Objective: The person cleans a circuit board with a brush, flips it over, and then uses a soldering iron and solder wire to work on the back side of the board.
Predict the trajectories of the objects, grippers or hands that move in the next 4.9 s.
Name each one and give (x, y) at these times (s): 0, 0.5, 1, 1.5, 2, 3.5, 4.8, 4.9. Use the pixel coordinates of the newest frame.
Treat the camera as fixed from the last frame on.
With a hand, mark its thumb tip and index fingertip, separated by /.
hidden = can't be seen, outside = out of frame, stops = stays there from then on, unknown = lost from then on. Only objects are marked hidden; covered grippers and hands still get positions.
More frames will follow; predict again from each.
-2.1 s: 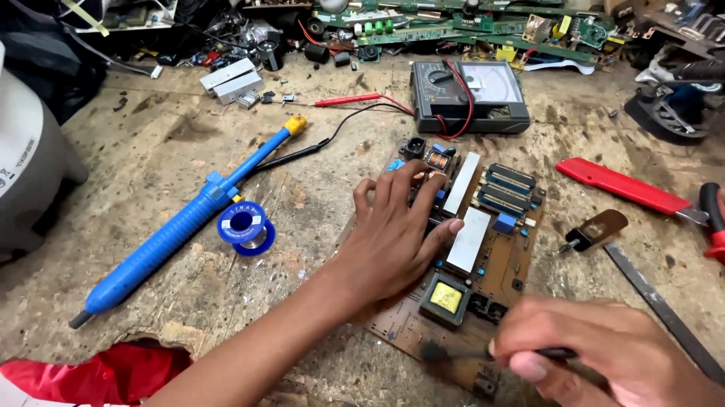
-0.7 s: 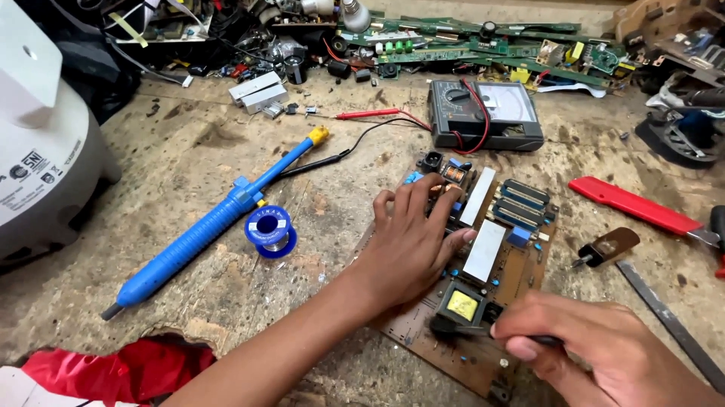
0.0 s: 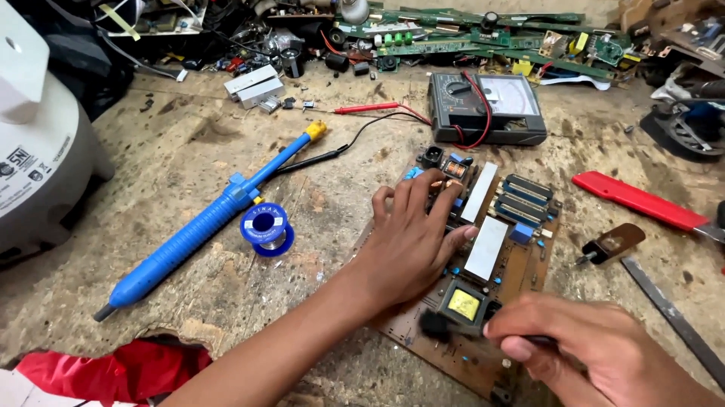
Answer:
small black-handled brush: (489, 333) (515, 374) (495, 354) (485, 376) (483, 361) (561, 333) (577, 261) (570, 285)
right hand: (507, 345)/(494, 340) (516, 364)/(509, 376) (518, 365)/(504, 361) (500, 383)/(495, 381) (501, 367)/(488, 366) (598, 337)/(562, 337) (602, 263)/(582, 265) (598, 275)/(572, 284)

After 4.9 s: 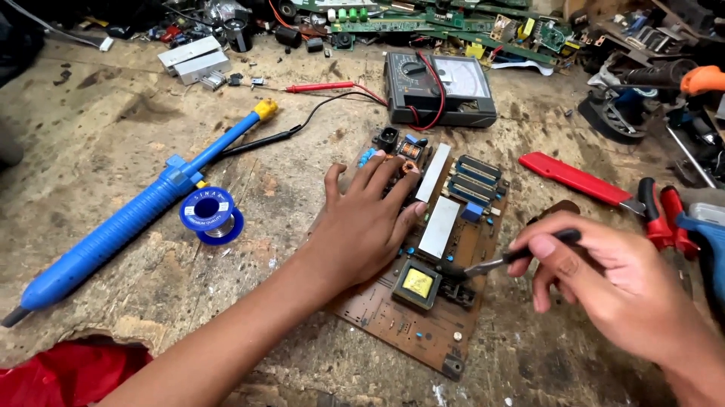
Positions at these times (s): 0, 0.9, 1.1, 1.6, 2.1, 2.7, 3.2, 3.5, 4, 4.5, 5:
small black-handled brush: (512, 257) (535, 232) (551, 230) (547, 214) (559, 222) (517, 258) (472, 319) (463, 327) (442, 320) (427, 341) (440, 326)
brown power supply circuit board with green back: (413, 242) (415, 239) (415, 238) (416, 238) (393, 231) (388, 234) (383, 237) stops
left hand: (420, 206)/(417, 174) (424, 205)/(419, 173) (424, 205)/(419, 173) (422, 207)/(420, 172) (392, 213)/(407, 159) (425, 255)/(392, 230) (419, 252)/(388, 230) (418, 252)/(392, 228) stops
right hand: (536, 246)/(514, 256) (551, 229)/(541, 237) (573, 222)/(558, 229) (560, 213)/(546, 219) (584, 215)/(561, 221) (538, 259)/(514, 263) (496, 318)/(477, 323) (483, 325)/(465, 324) (461, 320)/(448, 322) (454, 356)/(437, 346) (462, 326)/(450, 331)

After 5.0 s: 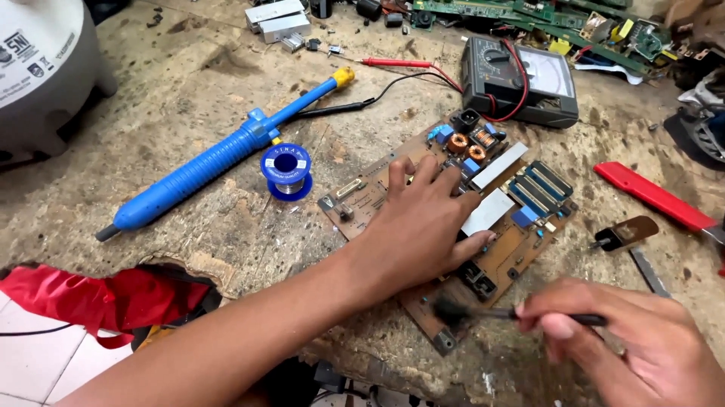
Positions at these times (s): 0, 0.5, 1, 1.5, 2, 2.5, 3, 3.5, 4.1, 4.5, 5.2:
small black-handled brush: (519, 314) (528, 306) (512, 305) (453, 295) (438, 284) (406, 291) (394, 271) (428, 217) (414, 179) (439, 250) (531, 313)
left hand: (490, 240)/(465, 209) (490, 240)/(465, 214) (493, 211)/(462, 206) (450, 167)/(438, 162) (413, 121)/(426, 148) (384, 101)/(415, 129) (366, 98)/(418, 123) (372, 102)/(424, 129) (369, 104)/(421, 133) (390, 109)/(427, 142) (425, 125)/(429, 162)
right hand: (548, 317)/(525, 321) (551, 320)/(531, 305) (542, 325)/(515, 314) (472, 322)/(459, 301) (455, 311)/(440, 288) (433, 305)/(410, 294) (417, 293)/(395, 267) (445, 243)/(433, 224) (430, 197)/(421, 182) (465, 260)/(442, 249) (558, 319)/(537, 309)

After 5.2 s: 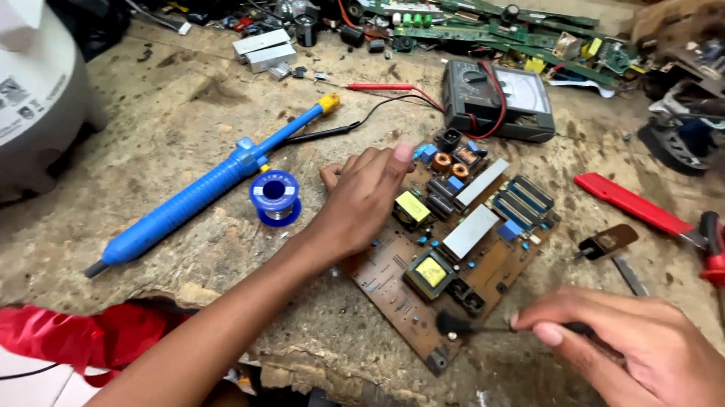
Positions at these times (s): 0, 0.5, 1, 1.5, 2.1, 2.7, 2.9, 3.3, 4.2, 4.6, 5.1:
small black-handled brush: (515, 328) (580, 301) (594, 249) (598, 247) (568, 293) (566, 276) (644, 227) (617, 248) (657, 221) (598, 224) (620, 207)
left hand: (403, 150)/(412, 182) (439, 192)/(420, 186) (442, 202)/(423, 187) (444, 202)/(423, 187) (443, 204)/(421, 188) (442, 208)/(418, 187) stops
right hand: (541, 333)/(521, 324) (614, 308)/(575, 294) (617, 254)/(598, 251) (620, 254)/(597, 247) (598, 287)/(560, 292) (590, 283)/(557, 271) (658, 241)/(639, 229) (633, 254)/(607, 241) (681, 219)/(647, 217) (612, 244)/(590, 225) (636, 217)/(615, 203)

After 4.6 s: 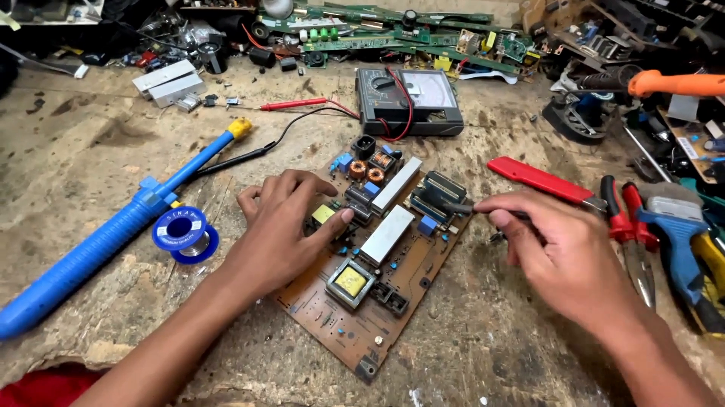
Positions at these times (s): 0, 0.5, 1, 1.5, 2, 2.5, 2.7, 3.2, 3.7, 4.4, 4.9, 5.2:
small black-handled brush: (476, 209) (501, 189) (510, 208) (475, 282) (459, 289) (567, 183) (573, 201) hidden hidden (578, 240) (578, 240) hidden
brown power supply circuit board with green back: (357, 241) (357, 238) (358, 239) (358, 239) (357, 238) (359, 239) (359, 240) (359, 239) (357, 242) (361, 236) (393, 245) (411, 206)
left hand: (351, 218)/(335, 202) (350, 217)/(332, 199) (352, 216)/(338, 204) (352, 217)/(338, 203) (354, 218)/(338, 205) (357, 223)/(342, 202) (371, 233)/(356, 213) (417, 326)/(394, 278) (402, 305)/(381, 257) (406, 315)/(383, 243) (365, 358)/(375, 286) (379, 278)/(377, 290)
right hand: (499, 224)/(482, 209) (522, 194)/(506, 184) (524, 204)/(505, 201) (490, 276)/(468, 282) (472, 293)/(450, 297) (581, 187)/(565, 179) (551, 227)/(566, 195) (499, 257)/(500, 238) (473, 250)/(481, 219) (438, 233)/(452, 178) (453, 223)/(486, 161) (497, 202)/(546, 134)

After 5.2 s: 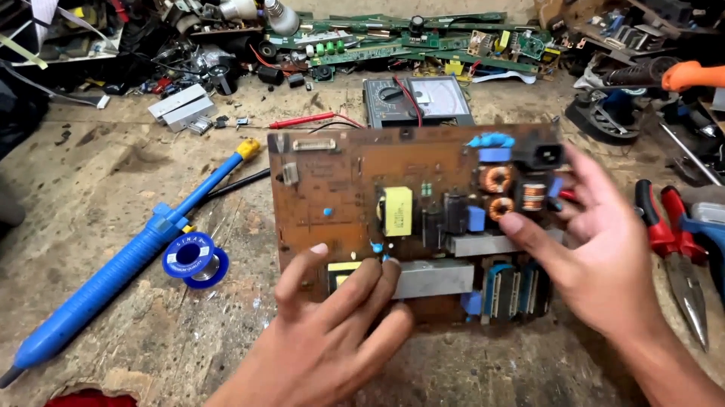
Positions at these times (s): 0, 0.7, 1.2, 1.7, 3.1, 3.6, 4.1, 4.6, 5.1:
brown power supply circuit board with green back: (415, 231) (417, 216) (423, 206) (449, 265) (418, 216) (401, 253) (395, 262) (401, 253) (420, 224)
left hand: (378, 312)/(378, 323) (357, 306)/(377, 299) (339, 301)/(359, 309) (353, 354)/(335, 279) (190, 200)/(214, 148) (263, 206)/(218, 175) (294, 217)/(230, 183) (292, 217)/(230, 170) (272, 235)/(253, 171)
right hand: (509, 224)/(564, 145) (516, 236)/(638, 142) (508, 254)/(543, 177) (542, 203)/(527, 188) (541, 232)/(550, 210) (527, 245)/(529, 254) (516, 254)/(500, 229) (515, 252)/(502, 225) (528, 246)/(541, 199)

